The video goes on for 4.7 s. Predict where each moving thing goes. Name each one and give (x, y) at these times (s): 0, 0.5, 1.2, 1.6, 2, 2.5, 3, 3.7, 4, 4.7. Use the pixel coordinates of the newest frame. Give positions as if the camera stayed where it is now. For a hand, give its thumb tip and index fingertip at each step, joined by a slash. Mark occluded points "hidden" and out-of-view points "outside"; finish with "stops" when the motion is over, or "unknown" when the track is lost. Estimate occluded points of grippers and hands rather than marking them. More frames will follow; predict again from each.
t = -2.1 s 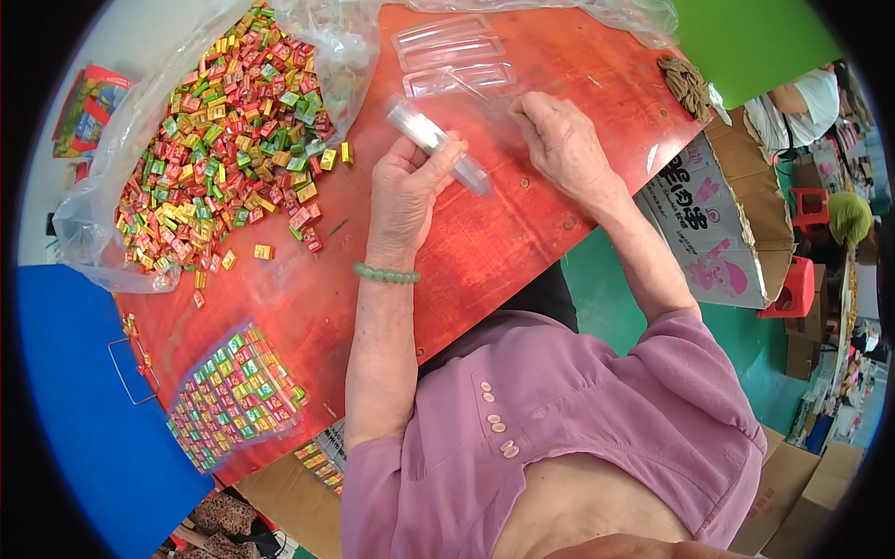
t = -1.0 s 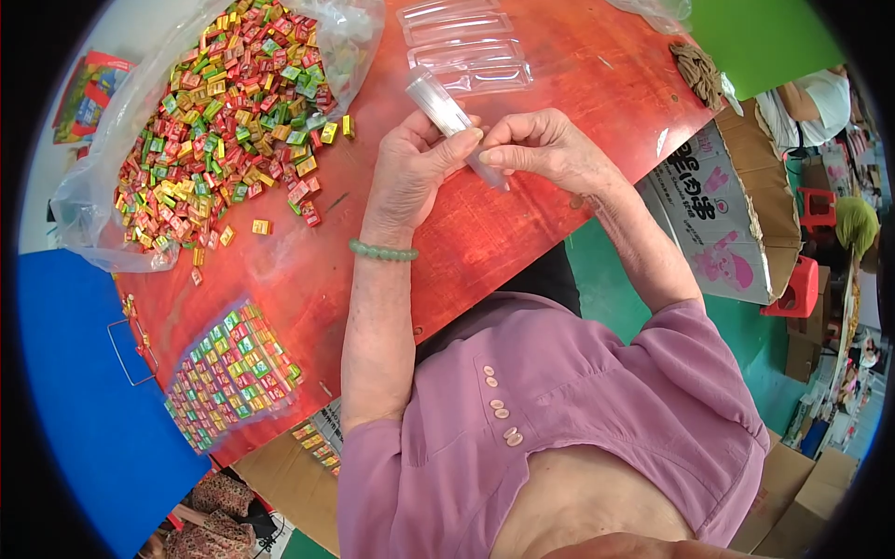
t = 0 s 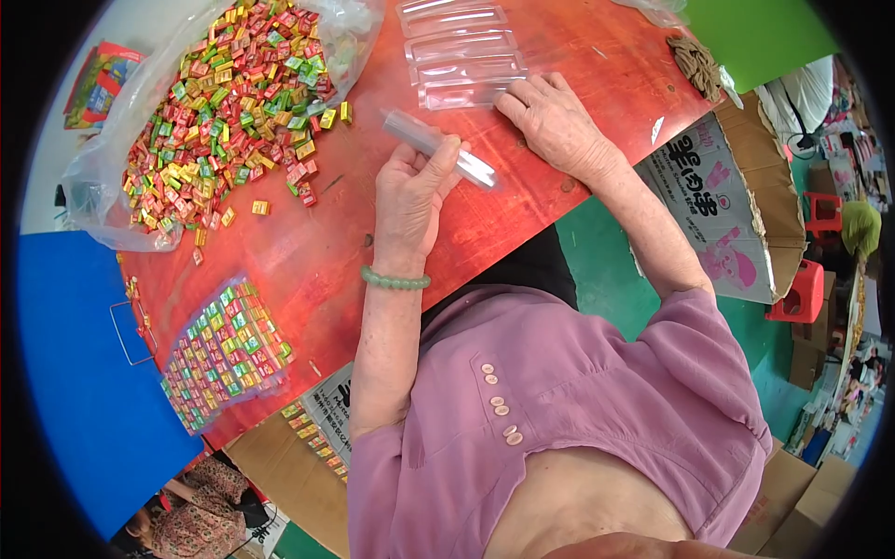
stack of clear plastic trays: (441, 150) (441, 160) (456, 152) (459, 199) (457, 217) (428, 209) (453, 218) (454, 232) (464, 237) (474, 238)
clear plastic tray: hidden hidden hidden hidden hidden hidden hidden (472, 170) (493, 160) (496, 155)
left hand: (444, 145)/(442, 133) (447, 163)/(441, 141) (468, 149)/(466, 140) (472, 205)/(464, 177) (471, 228)/(461, 192) (438, 213)/(428, 184) (463, 220)/(453, 190) (470, 236)/(453, 199) (479, 246)/(465, 205) (492, 253)/(478, 205)
right hand: (515, 122)/(500, 105) (675, 65)/(688, 53) (572, 124)/(570, 111) (495, 231)/(495, 227) (495, 243)/(492, 245) (556, 155)/(541, 144) (526, 172)/(524, 153) (533, 202)/(530, 196) (546, 179)/(535, 166) (512, 270)/(513, 275)

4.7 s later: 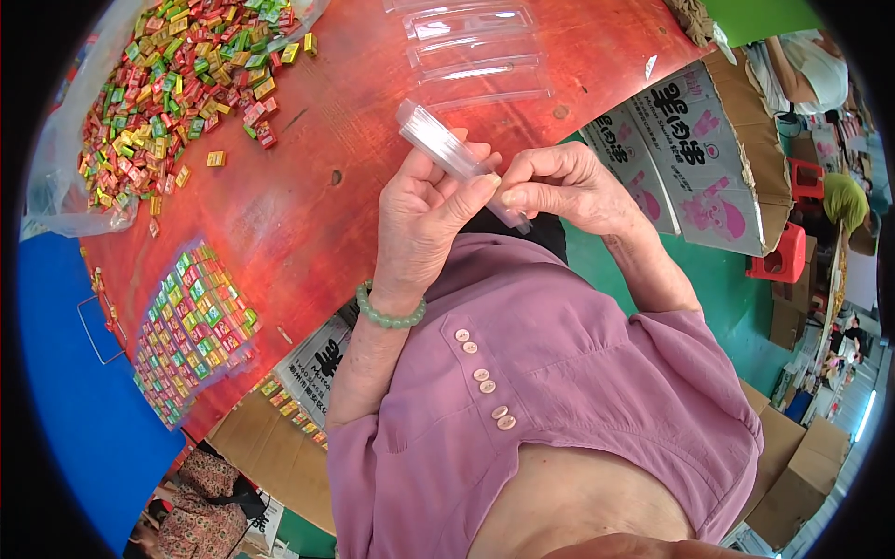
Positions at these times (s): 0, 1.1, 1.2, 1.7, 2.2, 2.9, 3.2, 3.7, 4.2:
stack of clear plastic trays: (463, 165) (453, 181) (455, 180) (438, 189) (351, 214) (345, 195) (368, 171) (461, 74) (487, 55)
clear plastic tray: hidden hidden hidden (465, 170) (356, 120) (330, 83) stops
left hand: (485, 181)/(465, 131) (483, 211)/(459, 149) (485, 214)/(461, 149) (473, 224)/(448, 154) (376, 227)/(335, 170) (366, 208)/(336, 158) (399, 190)/(364, 127) (489, 99)/(456, 38) (523, 83)/(497, 22)
right hand: (509, 201)/(509, 206) (505, 253)/(506, 216) (499, 255)/(501, 226) (518, 219)/(525, 214) (448, 128)/(447, 119) (378, 158)/(382, 145) (430, 204)/(424, 189) (517, 121)/(508, 119) (533, 102)/(522, 97)

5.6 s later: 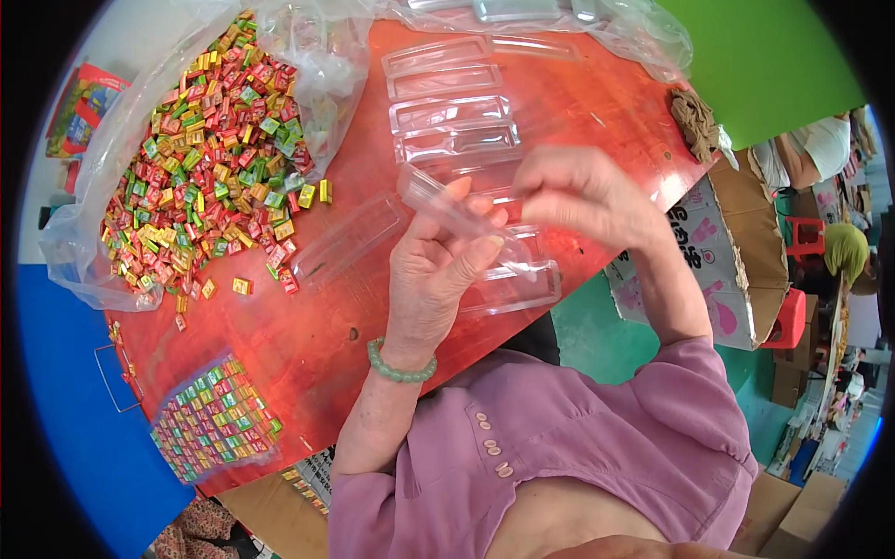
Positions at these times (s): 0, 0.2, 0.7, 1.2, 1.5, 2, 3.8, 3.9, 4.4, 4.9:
stack of clear plastic trays: (463, 219) (470, 222) (448, 216) (465, 222) (464, 222) (470, 226) (473, 227) (472, 228) (474, 234) (500, 248)
clear plastic tray: hidden hidden (535, 123) (540, 69) stops
clear plastic tray: hidden hidden hidden hidden hidden hidden (556, 110) (552, 91) stops
left hand: (492, 247)/(467, 182) (496, 250)/(469, 182) (479, 241)/(454, 183) (491, 253)/(476, 193) (494, 252)/(474, 191) (499, 254)/(474, 189) (501, 263)/(484, 201) (499, 264)/(484, 202) (486, 244)/(471, 189) (494, 253)/(483, 208)
right hand: (523, 210)/(519, 193) (512, 285)/(505, 258) (558, 156)/(558, 157) (581, 87)/(575, 82) (562, 110)/(557, 97) (511, 288)/(503, 268) (605, 112)/(597, 98) (600, 116)/(587, 100) (533, 221)/(530, 195) (511, 278)/(514, 282)

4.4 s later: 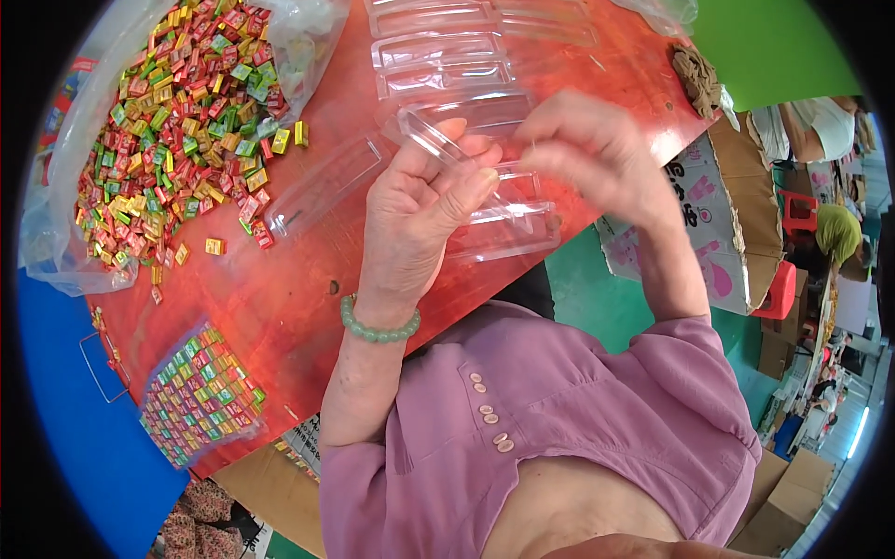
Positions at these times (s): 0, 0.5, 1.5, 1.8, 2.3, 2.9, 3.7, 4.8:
stack of clear plastic trays: (464, 168) (494, 181) (545, 58) (558, 57) stops
stack of clear plastic trays: hidden hidden outside outside outside outside (438, 157) (486, 192)
left hand: (478, 181)/(460, 123) (487, 191)/(474, 141) (484, 210)/(487, 169) (484, 213)/(487, 172) (468, 210)/(466, 165) (472, 199)/(470, 158) (434, 158)/(410, 110) (497, 200)/(483, 141)
right hand: (529, 158)/(526, 131) (506, 219)/(510, 224) (594, 91)/(589, 84) (598, 50)/(589, 39) outside outside (466, 225)/(463, 176) (569, 158)/(565, 164)

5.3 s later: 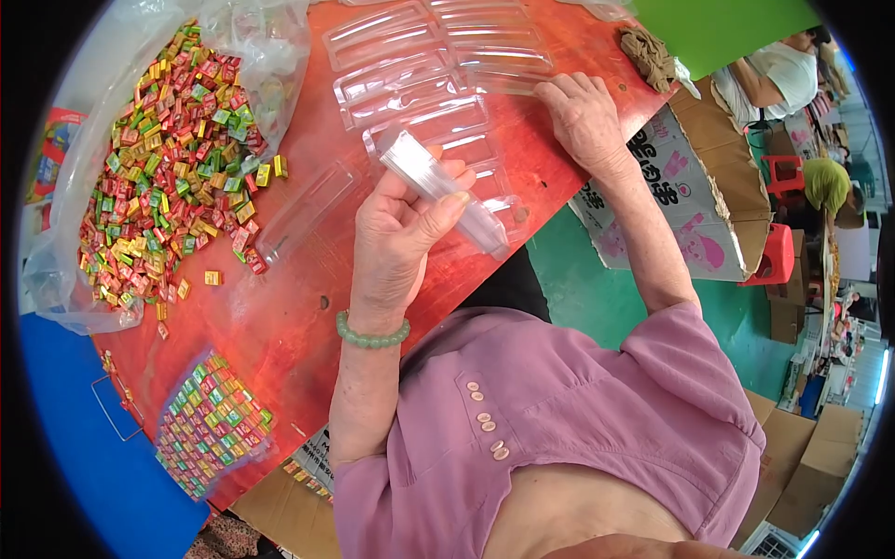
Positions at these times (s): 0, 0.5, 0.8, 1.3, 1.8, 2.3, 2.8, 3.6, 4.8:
stack of clear plastic trays: (443, 191) (445, 196) (442, 198) (438, 191) (458, 215) (448, 248) (443, 253) (443, 240) (466, 266)
clear plastic tray: hidden hidden hidden hidden hidden (457, 211) (531, 112) stops
left hand: (455, 200)/(441, 152) (451, 210)/(438, 158) (448, 214)/(433, 160) (436, 184)/(432, 150) (468, 209)/(456, 174) (463, 250)/(447, 201) (456, 254)/(445, 205) (465, 251)/(448, 197) (483, 269)/(463, 218)
right hand: (552, 102)/(542, 92) (558, 96)/(552, 80) (636, 67)/(650, 56) (632, 54)/(649, 41) (489, 255)/(486, 237) (506, 244)/(503, 245) (572, 135)/(569, 125) (483, 278)/(490, 256) (571, 183)/(562, 177)

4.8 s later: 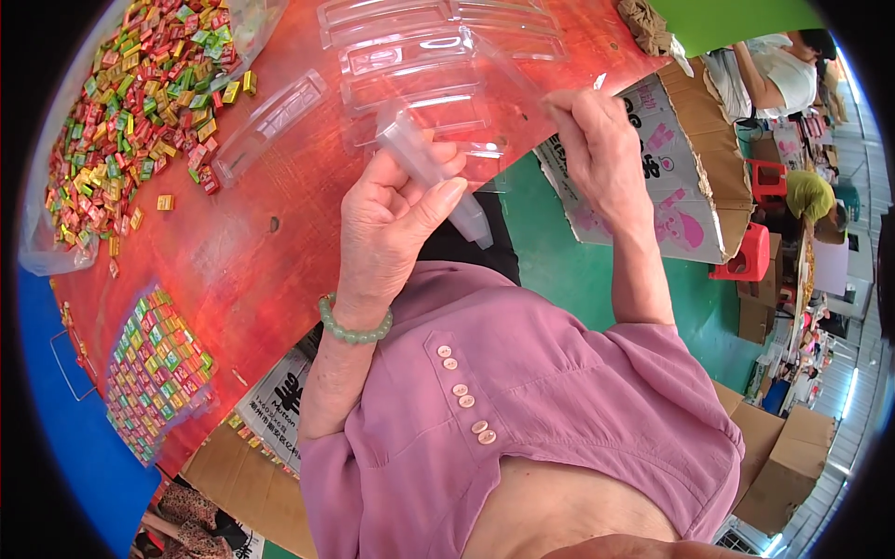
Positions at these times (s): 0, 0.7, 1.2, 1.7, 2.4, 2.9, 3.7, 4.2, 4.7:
stack of clear plastic trays: (435, 176) (451, 178) (435, 149) (463, 186) (456, 188) (460, 183) (441, 209) (424, 204) (427, 204)
clear plastic tray: hidden hidden hidden hidden hidden hidden (545, 125) (528, 110) (524, 103)
left hand: (453, 189)/(436, 136) (441, 179)/(453, 138) (401, 146)/(410, 111) (460, 206)/(463, 156) (453, 206)/(465, 162) (458, 204)/(465, 153) (460, 252)/(452, 187) (440, 246)/(433, 181) (445, 243)/(436, 178)
right hand: (556, 117)/(547, 109) (567, 98)/(554, 80) (487, 190)/(499, 174) (467, 242)/(471, 235) (459, 241)/(455, 232) (479, 231)/(487, 227) (563, 174)/(562, 163) (576, 141)/(561, 115) (571, 128)/(556, 98)

